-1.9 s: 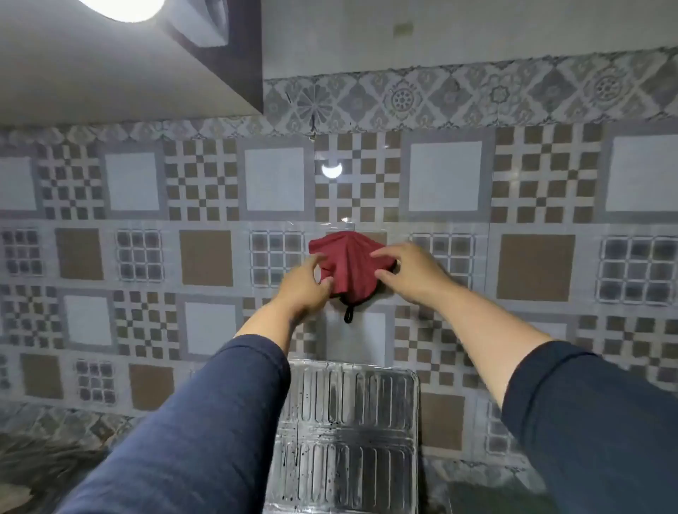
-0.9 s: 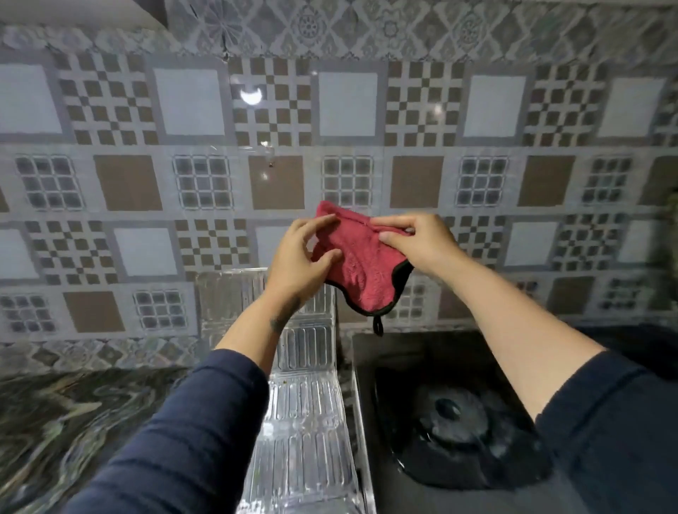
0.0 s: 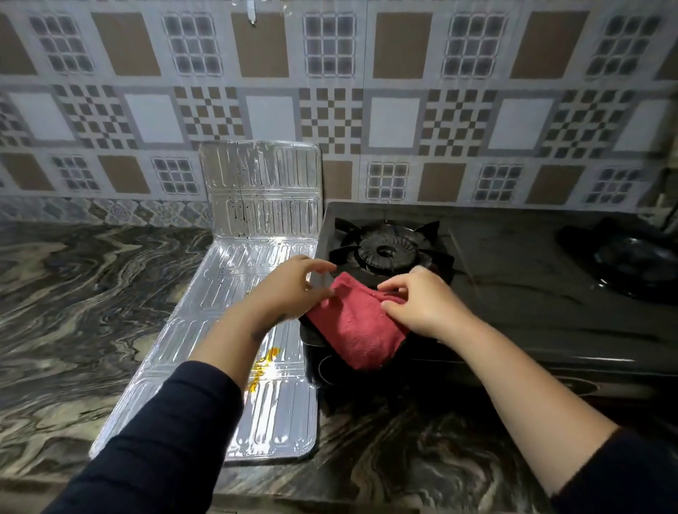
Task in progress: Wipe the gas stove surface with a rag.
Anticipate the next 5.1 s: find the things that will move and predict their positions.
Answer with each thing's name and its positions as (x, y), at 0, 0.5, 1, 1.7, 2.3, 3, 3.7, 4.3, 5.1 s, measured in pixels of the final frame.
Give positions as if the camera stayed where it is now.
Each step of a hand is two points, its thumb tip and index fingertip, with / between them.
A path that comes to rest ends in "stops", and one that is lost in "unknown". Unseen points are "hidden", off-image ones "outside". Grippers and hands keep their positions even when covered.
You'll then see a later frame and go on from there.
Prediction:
red rag with black trim: (358, 321) (356, 307) (453, 326) (503, 312) (492, 267) (479, 249) (457, 220) (395, 208) (357, 210)
left hand: (337, 290)/(337, 264) (315, 281)/(320, 263) (400, 309)/(405, 289) (447, 315)/(430, 278) (455, 313)/(430, 273) (408, 250)/(367, 223) (379, 233)/(348, 211) (382, 226)/(347, 205) (378, 226)/(346, 206)
right hand: (380, 298)/(376, 285) (304, 310)/(319, 278) (397, 321)/(413, 288) (456, 306)/(463, 276) (464, 261)/(452, 240) (453, 243)/(445, 225) (431, 221)/(426, 205) (380, 216)/(380, 195) (345, 216)/(342, 199)

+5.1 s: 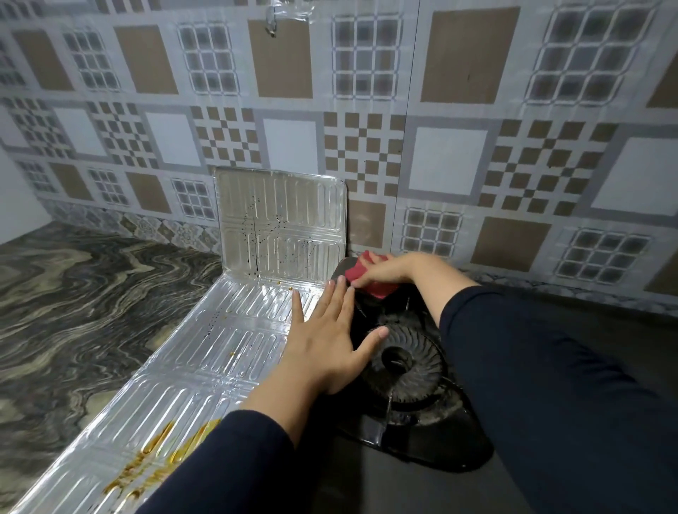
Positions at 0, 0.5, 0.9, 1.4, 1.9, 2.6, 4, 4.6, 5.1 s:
red rag with black trim: (376, 274) (365, 271) (469, 287) (538, 330) (579, 433) outside outside outside outside
left hand: (383, 326)/(351, 279) (364, 317)/(350, 277) (370, 318)/(348, 279) (375, 319)/(350, 279) (388, 326)/(347, 279) outside/(586, 416) outside/(598, 441) outside/(604, 451) outside/(600, 436)
right hand: (355, 284)/(360, 255) (349, 277)/(358, 249) (424, 270)/(429, 261) (493, 314)/(492, 292) (513, 397)/(519, 359) outside outside outside outside

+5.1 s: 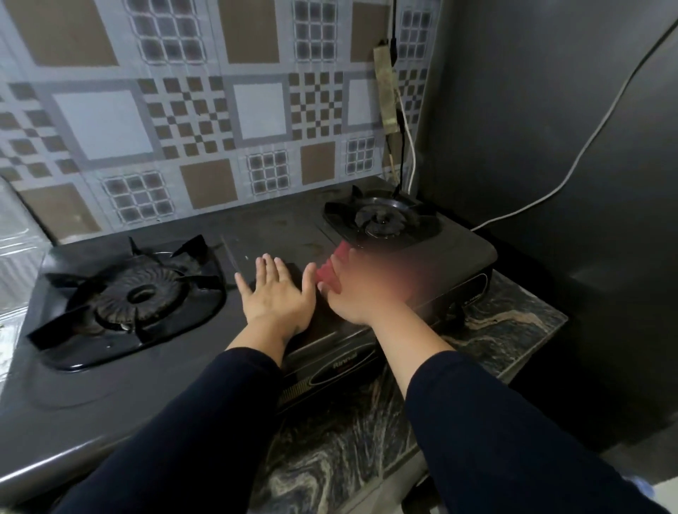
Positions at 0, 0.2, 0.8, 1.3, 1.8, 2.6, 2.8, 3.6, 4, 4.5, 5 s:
red rag with black trim: (366, 276) (347, 267) (289, 221) (271, 206) (268, 217) (272, 218) (271, 214) (295, 202) (326, 190) (362, 178) (311, 198)
left hand: (313, 268)/(274, 256) (294, 250)/(267, 237) (251, 212)/(226, 212) (257, 214)/(222, 213) (256, 210)/(223, 214) (253, 226)/(226, 214) (253, 226)/(227, 213) (264, 211)/(246, 198) stops
right hand: (322, 282)/(334, 252) (303, 274)/(318, 244) (253, 231)/(252, 213) (235, 207)/(241, 196) (253, 211)/(244, 206) (248, 211)/(241, 197) (250, 213)/(236, 203) (274, 195)/(285, 185) (301, 178)/(332, 176) (339, 173)/(365, 164) (290, 192)/(304, 181)

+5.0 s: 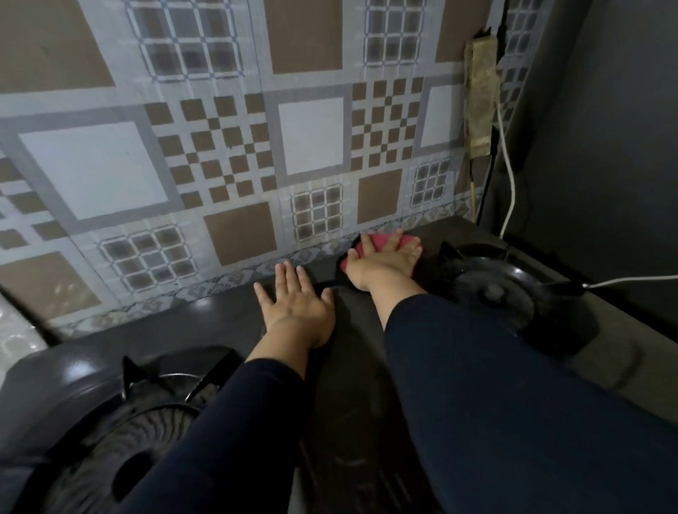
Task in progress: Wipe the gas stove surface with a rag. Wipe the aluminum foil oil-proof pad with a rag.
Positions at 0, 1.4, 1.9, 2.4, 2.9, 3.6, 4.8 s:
red rag with black trim: (379, 255) (398, 512) outside outside outside outside outside
ribbed aluminum foil pad: (15, 344) (15, 344) (15, 344) (15, 344) (15, 344) outside outside
left hand: (327, 286)/(297, 263) (326, 449)/(269, 391) outside unknown
right hand: (352, 249)/(369, 230) outside/(313, 453) outside unknown

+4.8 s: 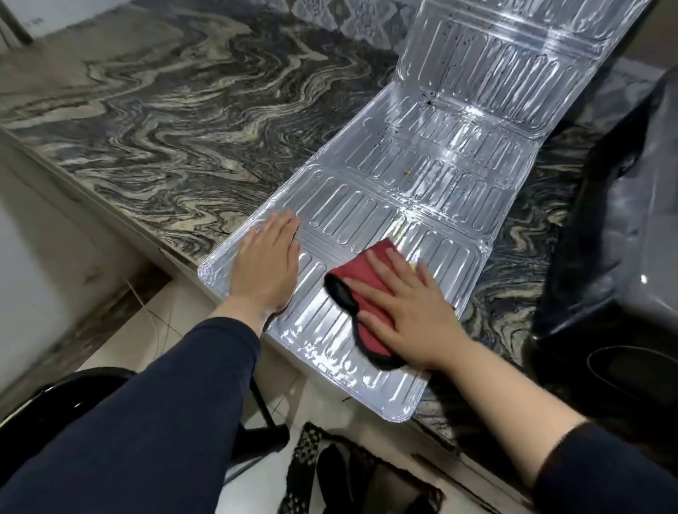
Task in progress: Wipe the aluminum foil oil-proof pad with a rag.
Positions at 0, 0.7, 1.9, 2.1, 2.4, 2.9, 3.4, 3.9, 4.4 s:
red rag with black trim: (381, 300) (363, 293) (374, 267) (422, 212) (419, 225) (361, 224) (333, 200) (344, 200) (307, 215)
ribbed aluminum foil pad: (426, 180) (419, 194) (389, 202) (382, 200) (375, 210) (357, 240) (354, 238) (332, 267) (319, 274)
left hand: (295, 239)/(295, 214) (272, 236)/(278, 209) (310, 207)/(298, 179) (311, 208)/(298, 180) (306, 214)/(296, 184) (287, 242)/(280, 207) (287, 241)/(279, 206) (280, 214)/(265, 179) (269, 225)/(221, 195)
right hand: (362, 310)/(347, 274) (342, 314)/(324, 275) (351, 275)/(343, 240) (400, 207)/(403, 180) (390, 220)/(395, 193) (338, 221)/(329, 194) (310, 200)/(302, 176) (316, 187)/(318, 164) (275, 216)/(259, 195)

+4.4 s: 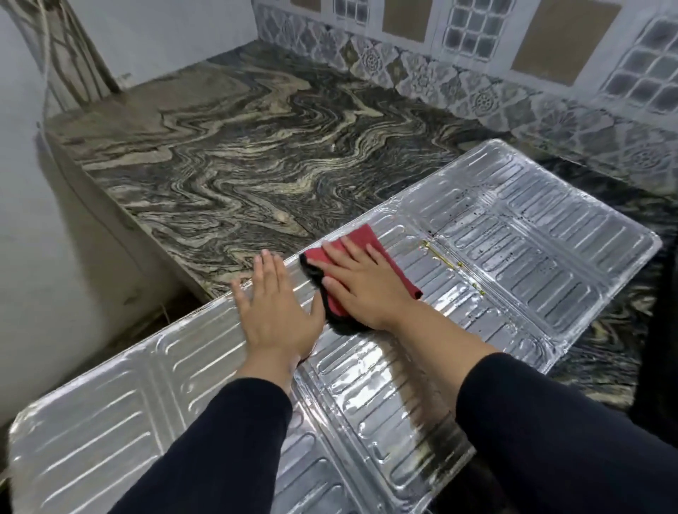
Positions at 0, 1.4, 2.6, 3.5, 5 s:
red rag with black trim: (357, 278) (473, 324) (575, 227) (485, 201) (518, 253)
ribbed aluminum foil pad: (366, 344) (393, 340) (411, 299) (403, 291) (426, 283)
left hand: (317, 285)/(271, 249) (391, 260)/(369, 225) (413, 241)/(388, 210) (412, 239)/(388, 209) (506, 220)/(518, 184)
right hand: (325, 277)/(310, 252) (439, 315)/(434, 277) (561, 204)/(564, 191) (453, 194)/(453, 174) (547, 226)/(548, 224)

